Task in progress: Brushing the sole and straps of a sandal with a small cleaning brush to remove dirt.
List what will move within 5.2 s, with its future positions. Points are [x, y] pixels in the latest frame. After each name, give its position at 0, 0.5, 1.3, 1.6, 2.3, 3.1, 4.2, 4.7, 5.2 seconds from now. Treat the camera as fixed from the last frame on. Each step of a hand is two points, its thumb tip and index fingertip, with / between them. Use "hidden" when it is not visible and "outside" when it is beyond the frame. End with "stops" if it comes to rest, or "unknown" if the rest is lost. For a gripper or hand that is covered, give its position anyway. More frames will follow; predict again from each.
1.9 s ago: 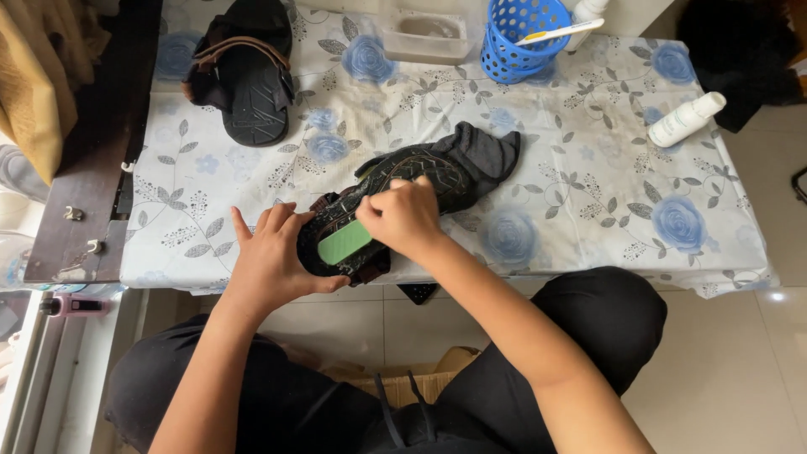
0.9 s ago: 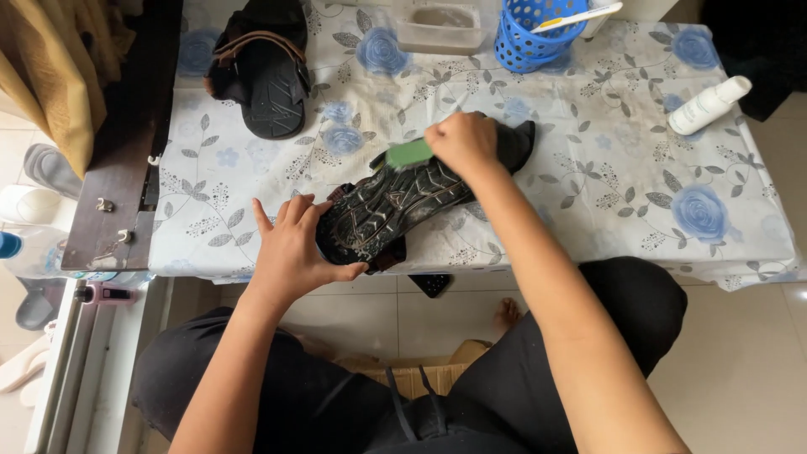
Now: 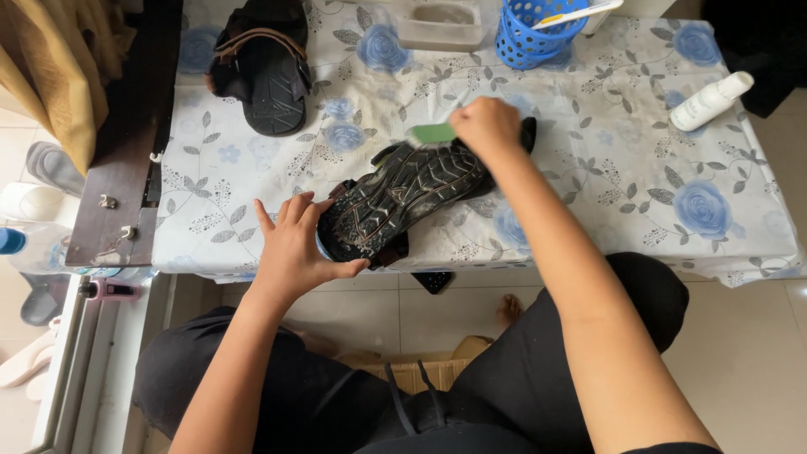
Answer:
green cleaning brush: [445, 131] [373, 195] [489, 148] [425, 198] [485, 164] [425, 193] [429, 194] [423, 195] [426, 189]
left hand: [364, 266]/[329, 209] [363, 266]/[316, 190] [368, 264]/[328, 202] [371, 268]/[333, 195] stops
right hand: [460, 116]/[467, 135] [384, 170]/[400, 189] [510, 135]/[516, 158] [441, 173]/[455, 203] [501, 146]/[517, 170] [425, 179]/[444, 185] [432, 174]/[458, 198] [430, 172]/[454, 199] [433, 167]/[456, 192]

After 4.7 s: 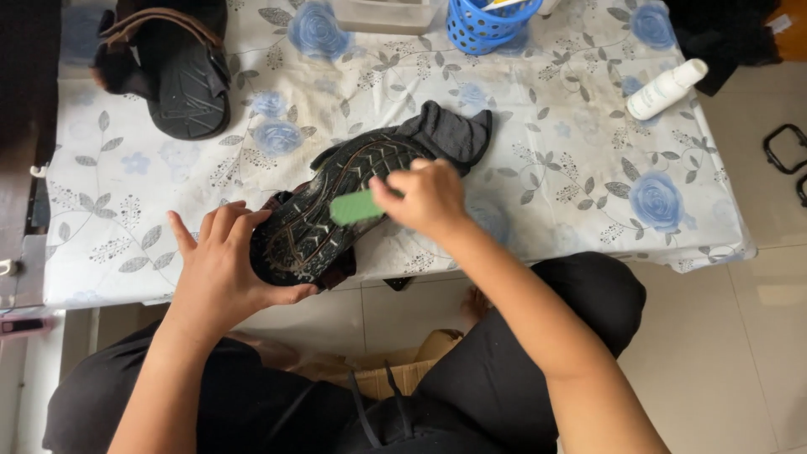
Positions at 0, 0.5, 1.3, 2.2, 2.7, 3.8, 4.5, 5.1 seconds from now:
green cleaning brush: [369, 203] [372, 195] [406, 208] [362, 232] [335, 255] [311, 253] [332, 204] [443, 164]
left hand: [310, 294]/[265, 210] [310, 292]/[263, 209] [310, 292]/[253, 218] [314, 290]/[255, 211] [297, 300]/[243, 240] [300, 292]/[244, 237] [304, 288]/[244, 236] [305, 296]/[246, 230]
right hand: [375, 177]/[404, 206] [378, 171]/[407, 197] [412, 227]/[420, 203] [374, 253]/[378, 228] [352, 273]/[343, 241] [324, 273]/[320, 241] [334, 221]/[338, 192] [452, 182]/[458, 168]

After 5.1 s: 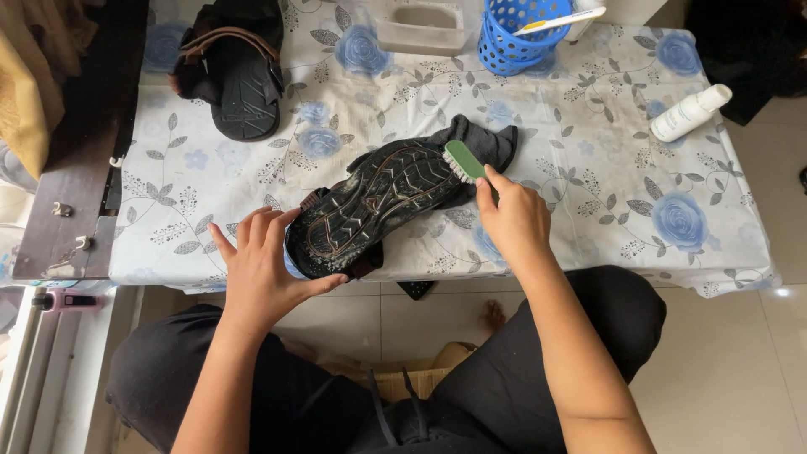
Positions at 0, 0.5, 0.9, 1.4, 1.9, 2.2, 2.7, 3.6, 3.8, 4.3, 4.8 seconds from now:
green cleaning brush: [472, 169] [495, 151] [483, 157] [477, 173] [481, 169] [478, 166] [480, 181] [473, 181] [466, 180] [454, 173] [457, 177]
left hand: [340, 279]/[294, 215] [365, 254]/[333, 196] [408, 237]/[370, 155] [409, 234]/[351, 180] [404, 237]/[347, 183] [401, 234]/[343, 185] [400, 236]/[344, 185] [398, 234]/[341, 194] stops
right hand: [479, 185]/[485, 173] [502, 173]/[505, 162] [490, 178]/[491, 164] [493, 191]/[486, 172] [494, 192]/[491, 173] [492, 191]/[487, 171] [500, 196]/[491, 181] [486, 198]/[482, 176] [480, 198]/[475, 177] [466, 191]/[464, 170] [471, 198]/[468, 175]

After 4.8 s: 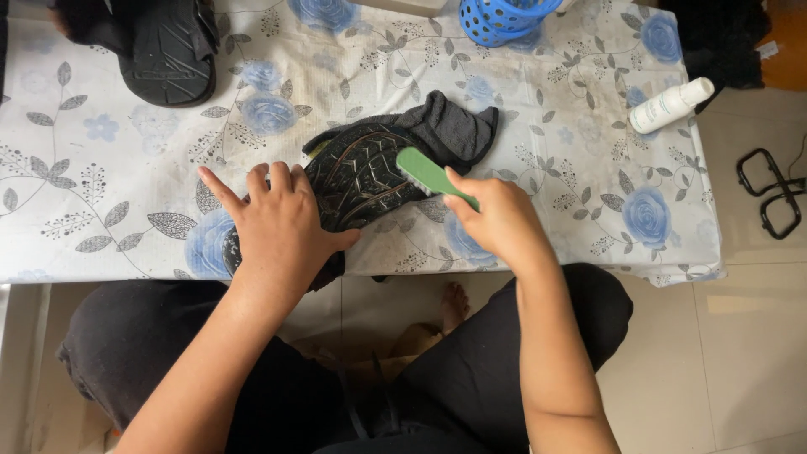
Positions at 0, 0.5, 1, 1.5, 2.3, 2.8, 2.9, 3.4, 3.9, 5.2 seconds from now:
green cleaning brush: [434, 177] [415, 167] [408, 151] [433, 160] outside outside stops
white and yellow toothbrush: outside outside outside outside outside outside outside outside outside [415, 223]
left hand: [362, 235]/[293, 187] [365, 236]/[295, 192] [363, 236]/[295, 191] [362, 236]/[294, 192] [362, 243]/[300, 173] [357, 252]/[293, 175] [355, 254]/[292, 175] [358, 249]/[290, 198] [361, 246]/[292, 195] [359, 253]/[292, 178]
right hand: [449, 202]/[445, 173] [437, 187]/[438, 158] [430, 169]/[431, 143] [456, 176]/[454, 149] [457, 15]/outside outside outside outside outside [433, 240]/[442, 245]

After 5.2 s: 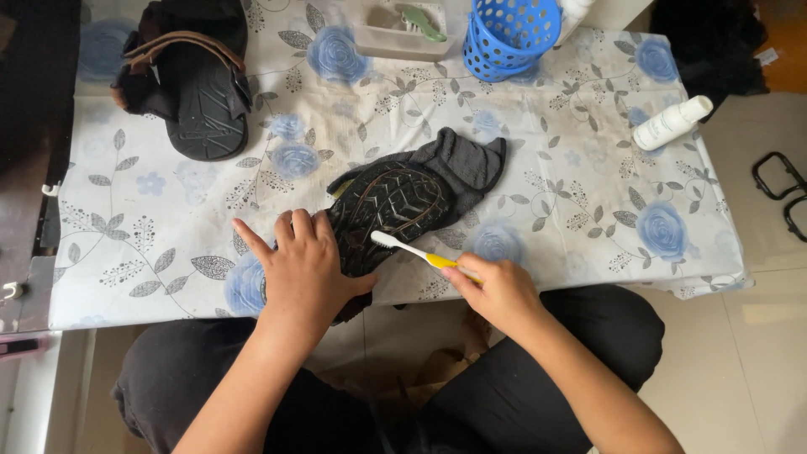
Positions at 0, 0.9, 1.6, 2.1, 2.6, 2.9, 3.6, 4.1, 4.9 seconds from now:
white and yellow toothbrush: [431, 259] [499, 209] [452, 201] [465, 199] [447, 221] [449, 222] [455, 215] [492, 183] [474, 197]
right hand: [449, 273]/[458, 277] [509, 194]/[523, 212] [468, 176]/[482, 205] [480, 176]/[492, 209] [461, 193]/[475, 221] [461, 199]/[476, 224] [469, 194]/[483, 216] [509, 168]/[514, 187] [498, 177]/[486, 197]

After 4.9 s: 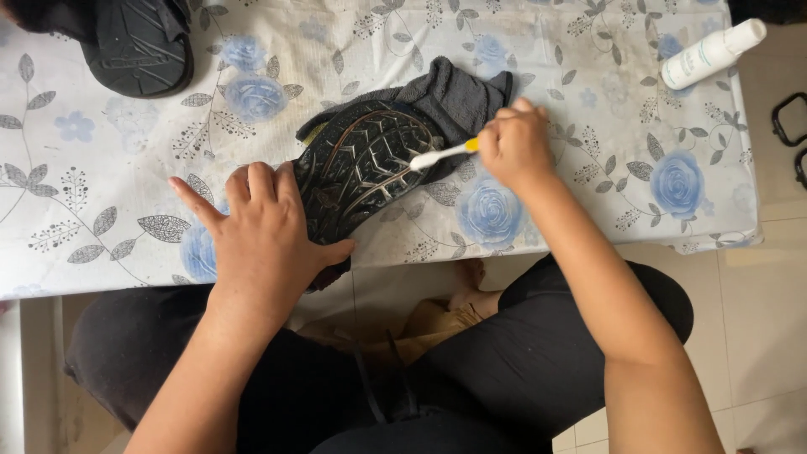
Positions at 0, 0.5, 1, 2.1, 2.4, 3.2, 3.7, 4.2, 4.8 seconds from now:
white and yellow toothbrush: [470, 146] [475, 154] [484, 139] [460, 137] [468, 134] [453, 138] [416, 162] [408, 194] [415, 215]
right hand: [499, 122]/[484, 146] [505, 129]/[502, 157] [510, 119]/[502, 145] [490, 117]/[490, 145] [494, 110]/[501, 135] [483, 112]/[477, 142] [448, 137]/[460, 163] [437, 237]/[411, 180] [453, 257]/[421, 201]

